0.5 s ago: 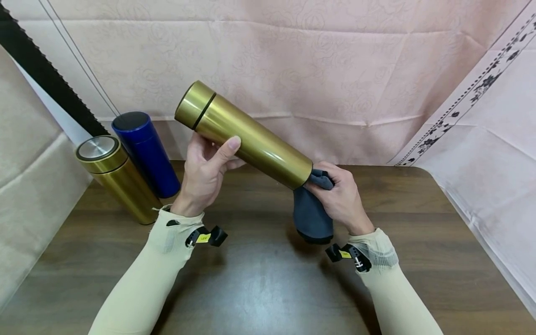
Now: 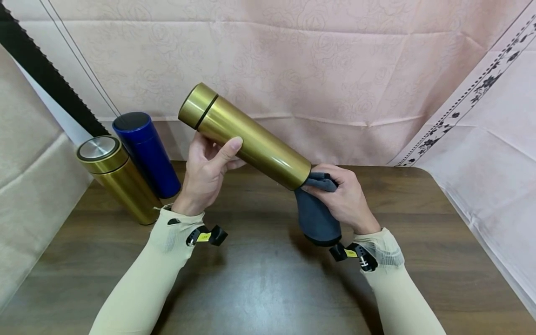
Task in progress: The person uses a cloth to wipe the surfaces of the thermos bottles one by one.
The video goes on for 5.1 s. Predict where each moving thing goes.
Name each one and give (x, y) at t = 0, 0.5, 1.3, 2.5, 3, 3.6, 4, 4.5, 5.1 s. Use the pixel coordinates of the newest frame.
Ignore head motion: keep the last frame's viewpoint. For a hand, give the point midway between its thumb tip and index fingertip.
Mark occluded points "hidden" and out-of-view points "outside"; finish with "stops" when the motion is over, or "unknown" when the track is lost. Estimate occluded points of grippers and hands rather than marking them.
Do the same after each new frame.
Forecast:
dark gray cloth: (318, 209) (324, 207) (320, 204) (321, 212) (324, 212) (329, 200) (318, 205) (312, 212) (321, 210)
right hand: (301, 183) (310, 178) (311, 170) (303, 186) (306, 188) (317, 169) (307, 173) (297, 184) (301, 184)

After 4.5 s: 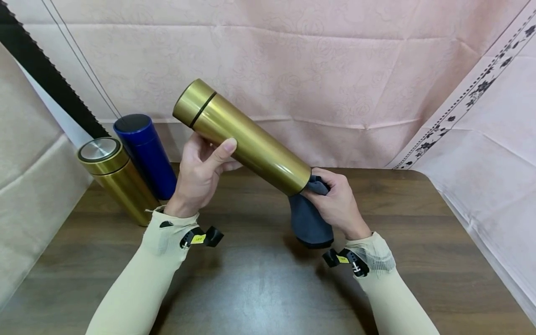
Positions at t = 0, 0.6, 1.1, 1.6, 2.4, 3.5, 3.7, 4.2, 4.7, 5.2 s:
dark gray cloth: (311, 213) (320, 211) (325, 207) (321, 204) (320, 211) (332, 206) (332, 204) (326, 210) (324, 212) (329, 216)
right hand: (297, 186) (300, 186) (310, 177) (310, 171) (303, 182) (319, 173) (320, 171) (312, 178) (306, 184) (306, 193)

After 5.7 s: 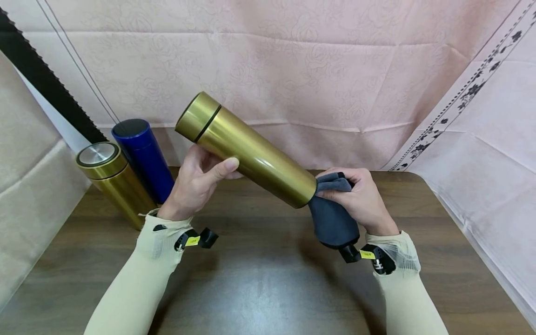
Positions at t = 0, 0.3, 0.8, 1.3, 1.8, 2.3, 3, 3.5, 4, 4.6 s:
gold thermos bottle: (246, 151) (249, 153) (250, 153) (249, 152) (245, 151) (218, 149) (173, 163) (174, 175) stops
dark gray cloth: (333, 213) (330, 212) (322, 215) (321, 213) (322, 212) (328, 207) (327, 209) (326, 210) (326, 209) (339, 207)
left hand: (235, 149) (237, 150) (238, 149) (239, 149) (239, 148) (217, 147) (172, 159) (169, 168) (165, 168) (161, 163)
right hand: (313, 186) (310, 184) (303, 186) (300, 188) (302, 188) (312, 181) (311, 181) (313, 180) (315, 176) (344, 168)

